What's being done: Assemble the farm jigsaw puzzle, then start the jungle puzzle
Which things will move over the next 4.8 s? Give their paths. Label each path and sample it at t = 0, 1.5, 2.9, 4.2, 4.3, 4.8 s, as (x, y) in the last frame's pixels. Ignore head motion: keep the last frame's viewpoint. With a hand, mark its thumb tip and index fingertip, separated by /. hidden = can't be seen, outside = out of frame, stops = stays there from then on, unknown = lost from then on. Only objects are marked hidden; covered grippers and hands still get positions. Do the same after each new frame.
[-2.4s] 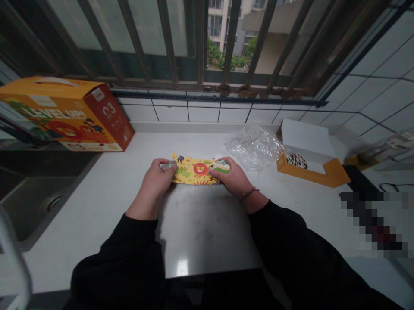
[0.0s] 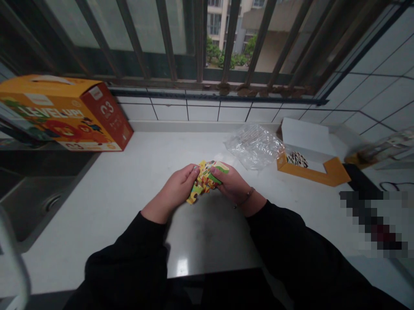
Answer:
stack of jungle puzzle pieces: (219, 171) (227, 159) (217, 166) (208, 176) (209, 176) (219, 167)
yellow lion puzzle section: (201, 182) (201, 179) (201, 181) (199, 194) (200, 192) (208, 178)
left hand: (200, 169)/(200, 177) (193, 173)/(185, 171) (197, 181)/(187, 174) (198, 167)/(204, 167) (199, 168)/(202, 161) (210, 176)/(213, 168)
right hand: (210, 167)/(207, 167) (213, 168)/(223, 154) (205, 175)/(214, 163) (196, 195)/(202, 169) (198, 192)/(205, 168) (209, 174)/(212, 158)

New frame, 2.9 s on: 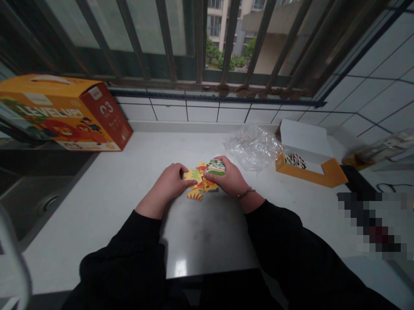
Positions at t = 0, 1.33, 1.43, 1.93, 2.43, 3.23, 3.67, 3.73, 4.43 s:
stack of jungle puzzle pieces: (216, 167) (207, 177) (208, 177) (218, 167) (220, 164) (216, 167) stops
yellow lion puzzle section: (199, 182) (197, 195) (198, 193) (206, 179) (204, 178) (201, 177) (199, 178) (199, 178) (196, 174)
left hand: (196, 182)/(186, 175) (197, 168)/(203, 168) (198, 169)/(201, 162) (208, 177)/(212, 169) (201, 183)/(201, 172) (199, 182)/(196, 171) stops
right hand: (203, 176)/(213, 164) (195, 196)/(201, 170) (196, 192)/(204, 168) (208, 175)/(211, 159) (210, 173)/(217, 153) (204, 176)/(213, 161) (202, 179)/(211, 162) stops

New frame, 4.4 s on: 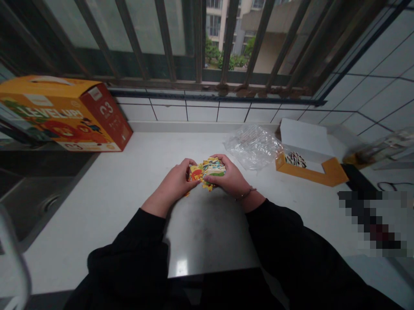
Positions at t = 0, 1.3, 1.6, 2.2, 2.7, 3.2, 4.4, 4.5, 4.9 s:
stack of jungle puzzle pieces: (214, 169) (213, 170) (206, 180) (201, 182) (228, 156) (214, 168) (237, 174) (249, 206) (243, 215)
yellow lion puzzle section: (197, 174) (183, 183) (187, 186) (199, 183) (208, 181) (196, 176) hidden hidden hidden
left hand: (199, 181)/(197, 168) (188, 191)/(183, 176) (189, 180)/(187, 170) (188, 160)/(190, 161) (212, 181)/(206, 174) (202, 183)/(200, 171) (204, 159)/(208, 155) unknown
right hand: (203, 180)/(211, 160) (203, 186)/(208, 162) (198, 200)/(198, 174) (194, 203)/(195, 171) (214, 163)/(230, 149) (206, 177)/(212, 160) (245, 174)/(219, 162) (269, 207)/(218, 190) (276, 226)/(215, 214)

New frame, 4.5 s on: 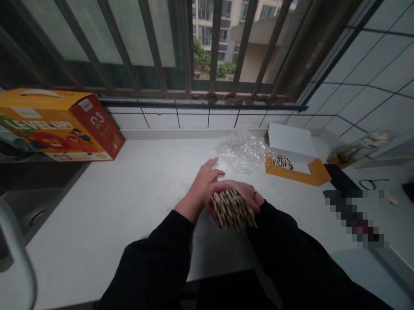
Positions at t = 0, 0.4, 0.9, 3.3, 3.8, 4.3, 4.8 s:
stack of jungle puzzle pieces: (232, 209) (229, 220) (214, 189) hidden (180, 156) (146, 150) (146, 150)
clear plastic bag: (241, 152) (237, 150) (199, 158) (208, 174) (182, 160) (171, 161) (155, 159)
right hand: (252, 209)/(207, 196) (261, 227)/(205, 219) (226, 192)/(197, 173) unknown

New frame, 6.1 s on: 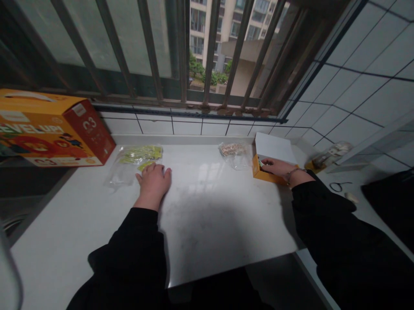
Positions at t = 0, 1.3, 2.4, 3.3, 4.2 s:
stack of farm puzzle pieces: (267, 163) (266, 163) (209, 192) (209, 192) (194, 179)
left hand: (168, 170)/(164, 169) (168, 172)/(165, 169) (214, 209)/(214, 177) (213, 209)/(213, 186) (194, 193)/(191, 166)
right hand: (259, 168)/(260, 165) (260, 170)/(262, 166) (211, 215)/(215, 171) (254, 169)/(259, 171) (199, 180)/(197, 172)

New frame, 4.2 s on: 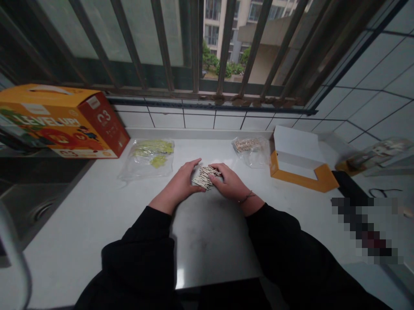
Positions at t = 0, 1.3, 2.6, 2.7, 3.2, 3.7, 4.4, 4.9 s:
green and white puzzle piece: hidden hidden hidden hidden hidden (212, 166) (224, 164) (226, 174)
left hand: (204, 190)/(202, 161) (194, 178)/(195, 167) (212, 192)/(209, 174) (212, 190)/(208, 175) (215, 187)/(207, 169) (213, 188)/(209, 173) (209, 182)/(205, 171) (204, 181)/(200, 168)
right hand: (210, 177)/(208, 168) (205, 186)/(206, 166) (206, 177)/(205, 172) (208, 175)/(208, 167) (205, 181)/(201, 164) (212, 171)/(213, 163) (223, 163)/(225, 161) (228, 173)/(228, 173)

